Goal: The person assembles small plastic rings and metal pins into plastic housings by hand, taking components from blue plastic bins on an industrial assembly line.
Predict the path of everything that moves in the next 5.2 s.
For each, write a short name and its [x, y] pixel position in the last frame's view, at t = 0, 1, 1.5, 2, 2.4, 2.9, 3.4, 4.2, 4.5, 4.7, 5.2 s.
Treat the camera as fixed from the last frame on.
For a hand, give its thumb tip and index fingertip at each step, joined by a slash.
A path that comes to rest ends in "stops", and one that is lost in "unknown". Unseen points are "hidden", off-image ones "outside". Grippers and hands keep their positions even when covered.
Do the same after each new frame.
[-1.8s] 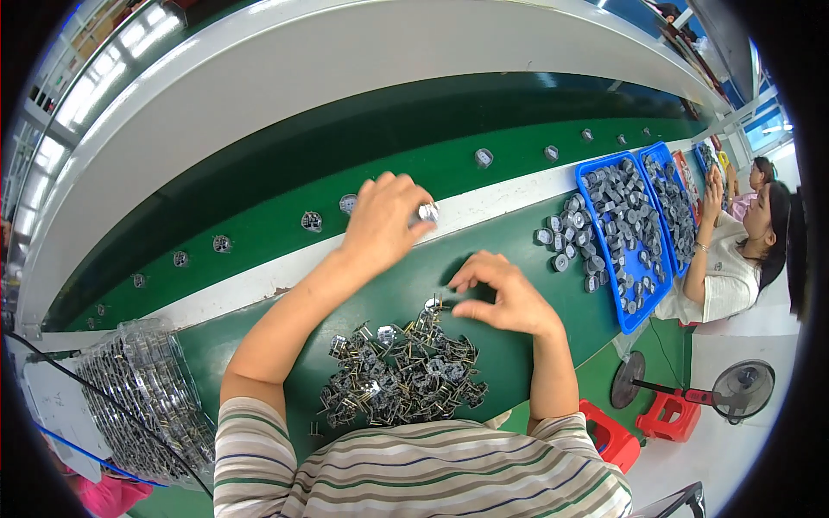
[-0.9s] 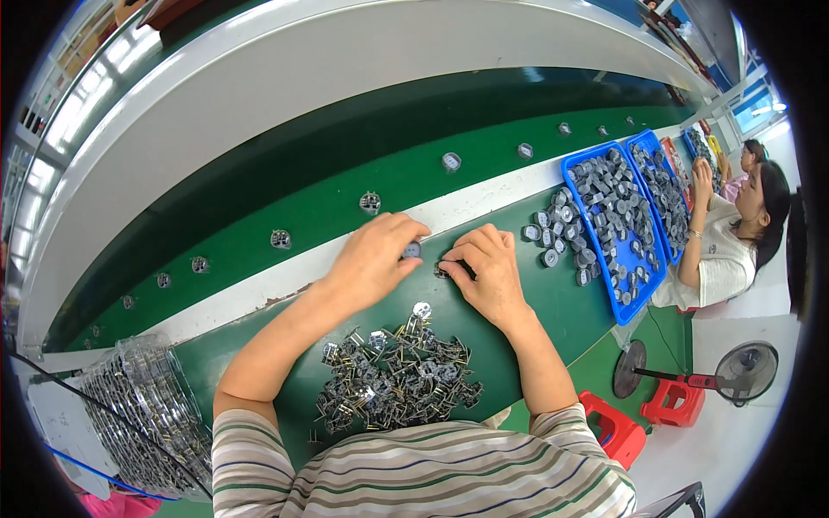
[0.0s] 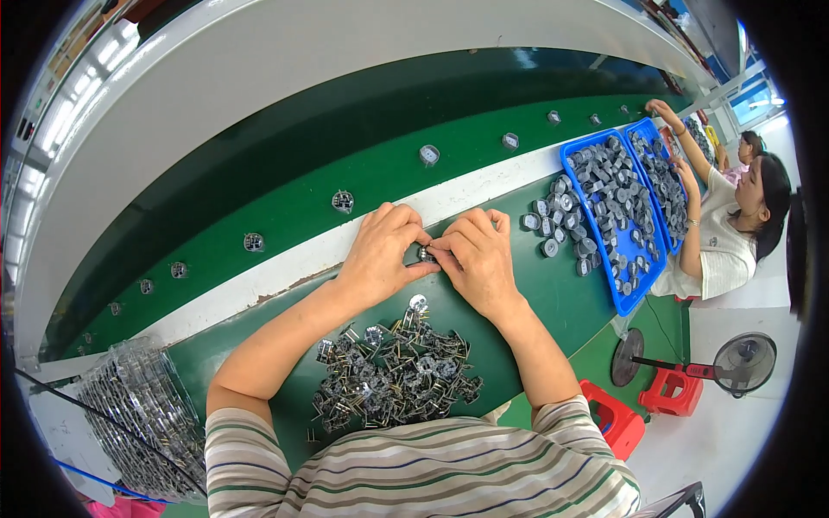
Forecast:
grey plastic housing: [424, 254] [289, 223] stops
grey plastic housing: [429, 154] [408, 169] [397, 177] [442, 231] [439, 239] [440, 247] [438, 251] [404, 201] [375, 192] [354, 186] [354, 186]
grey plastic housing: [510, 140] [510, 140] [510, 140] [510, 140] [510, 140] [510, 140] [510, 140] [510, 140] [510, 140] [433, 169] [452, 251]
metal pin plate: [426, 254] [289, 221] stops
metal pin plate: hidden [413, 313] [447, 272] [462, 276] [462, 247] [461, 253] [440, 250] [404, 200] [374, 190] [354, 184] [354, 184]
metal pin plate: [417, 303] [417, 303] [417, 303] [417, 303] [417, 303] [417, 303] [417, 303] [420, 287] [441, 269] [453, 259] [457, 250]
left hand: [429, 270]/[424, 245] [425, 169]/[435, 170] [384, 182]/[396, 165] [439, 246]/[444, 224] [440, 257]/[439, 230] [443, 264]/[438, 237] [442, 266]/[436, 237] [412, 219]/[404, 194] [390, 183]/[381, 146] [428, 181]/[429, 158] [445, 264]/[445, 241]
right hand: [437, 249]/[440, 246] [421, 319]/[416, 308] [444, 266]/[442, 260] [454, 267]/[445, 258] [462, 248]/[462, 236] [461, 250]/[461, 242] [445, 245]/[451, 239] [441, 283]/[438, 268] [445, 272]/[443, 264] [461, 256]/[460, 248] [456, 247]/[462, 239]

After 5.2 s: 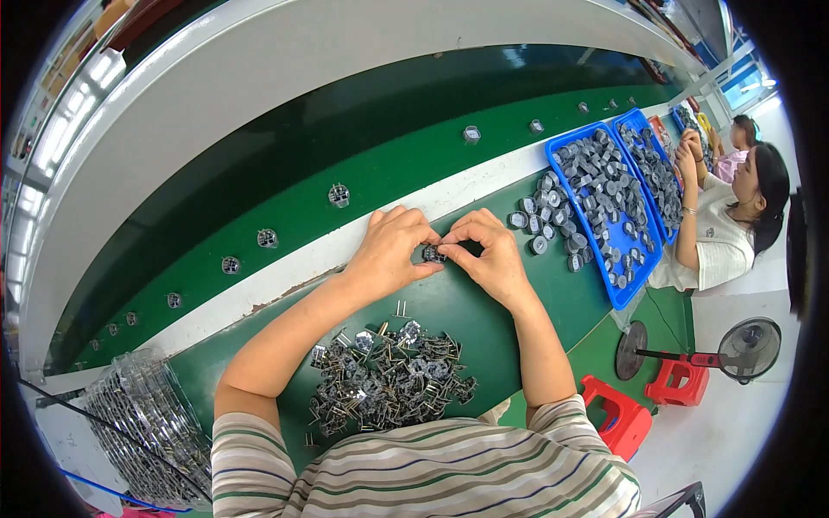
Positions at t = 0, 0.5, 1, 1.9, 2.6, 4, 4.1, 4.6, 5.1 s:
grey plastic housing: [431, 254] [425, 254] [374, 177] [305, 210] stops
grey plastic housing: hidden hidden hidden [482, 228] [425, 257] [416, 259] [415, 250] [370, 222] [324, 192]
grey plastic housing: [471, 133] [471, 133] [471, 133] [471, 133] [471, 133] [471, 133] [471, 133] [471, 133] [409, 238]
grey plastic housing: hidden hidden hidden [498, 205] [475, 206] stops
metal pin plate: [437, 253] [429, 252] [375, 176] [305, 209] stops
metal pin plate: hidden hidden [396, 301] hidden [456, 236] [418, 258] [418, 248] [371, 219] [324, 191]
metal pin plate: hidden hidden hidden hidden hidden [411, 333] [411, 333] [401, 336] [440, 275]
left hand: [435, 267]/[433, 244] [436, 271]/[435, 248] [383, 189]/[376, 171] [447, 257]/[451, 217] [429, 275]/[434, 245] [429, 275]/[424, 251] [428, 267]/[421, 243] [387, 178]/[377, 154] [416, 252]/[413, 234]
right hand: [444, 249]/[450, 242] [441, 252]/[447, 246] [413, 310]/[421, 302] [485, 226]/[491, 222] [466, 234]/[469, 231] [434, 255]/[442, 249] [434, 260]/[442, 250] [412, 341]/[406, 325] [440, 277]/[442, 270]

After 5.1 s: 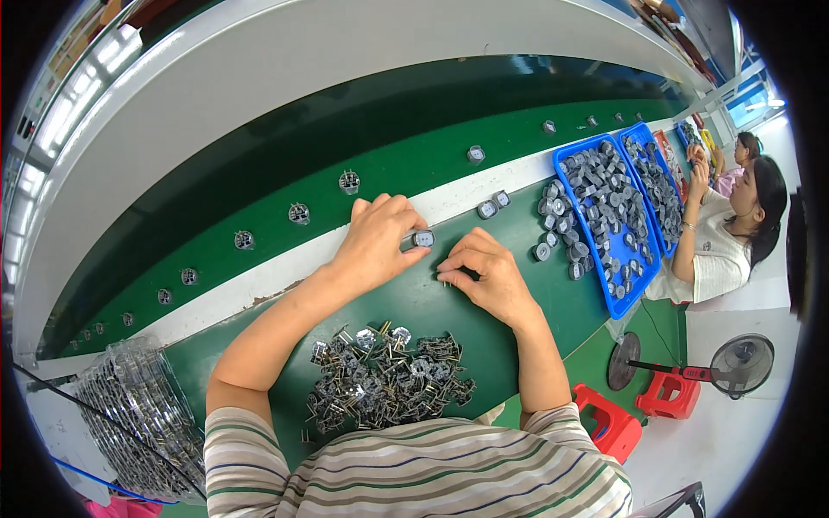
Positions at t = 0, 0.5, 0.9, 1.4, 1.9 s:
grey plastic housing: [422, 238] [426, 245] [434, 258] [431, 257] [371, 181]
metal pin plate: [443, 277] [453, 273] [443, 258] [434, 255] [370, 178]
left hand: [420, 252]/[418, 234] [425, 258]/[423, 238] [434, 272]/[433, 251] [433, 273]/[432, 250] [373, 189]/[366, 172]
right hand: [443, 279]/[445, 272] [458, 278]/[450, 268] [449, 256]/[452, 248] [442, 253]/[447, 246] [451, 239]/[456, 223]

